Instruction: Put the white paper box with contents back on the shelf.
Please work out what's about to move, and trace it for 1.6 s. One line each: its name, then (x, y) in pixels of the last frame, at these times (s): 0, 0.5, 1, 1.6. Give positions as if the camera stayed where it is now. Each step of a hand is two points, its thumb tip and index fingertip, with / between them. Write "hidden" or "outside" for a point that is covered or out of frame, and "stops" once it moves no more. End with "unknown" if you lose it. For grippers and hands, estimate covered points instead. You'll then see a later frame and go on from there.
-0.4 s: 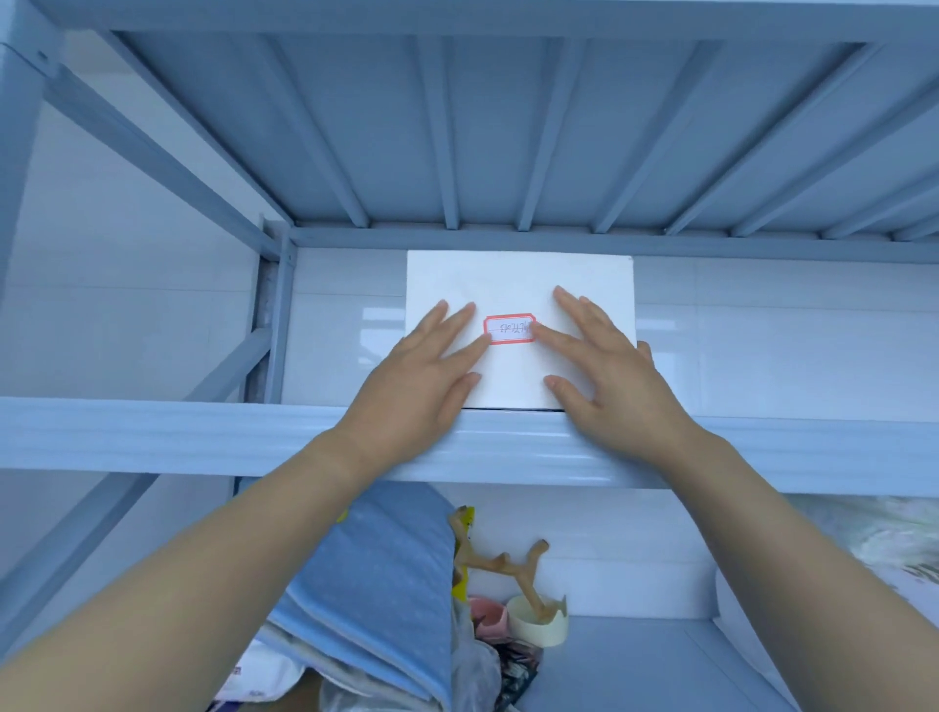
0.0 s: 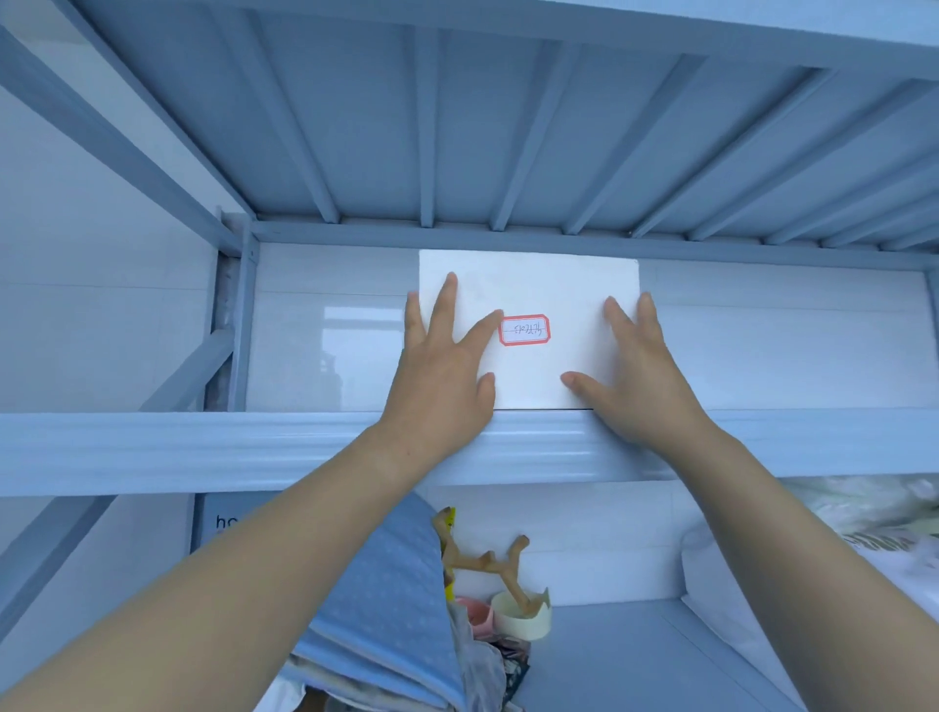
white paper box with red-bordered label: (530, 332) (464, 329) (324, 325) (250, 326)
left hand: (484, 370)/(496, 306) (444, 351)/(438, 300) (314, 349)/(299, 291) (246, 361)/(222, 293)
right hand: (566, 370)/(612, 293) (506, 376)/(547, 292) (366, 375)/(410, 286) (308, 374)/(342, 294)

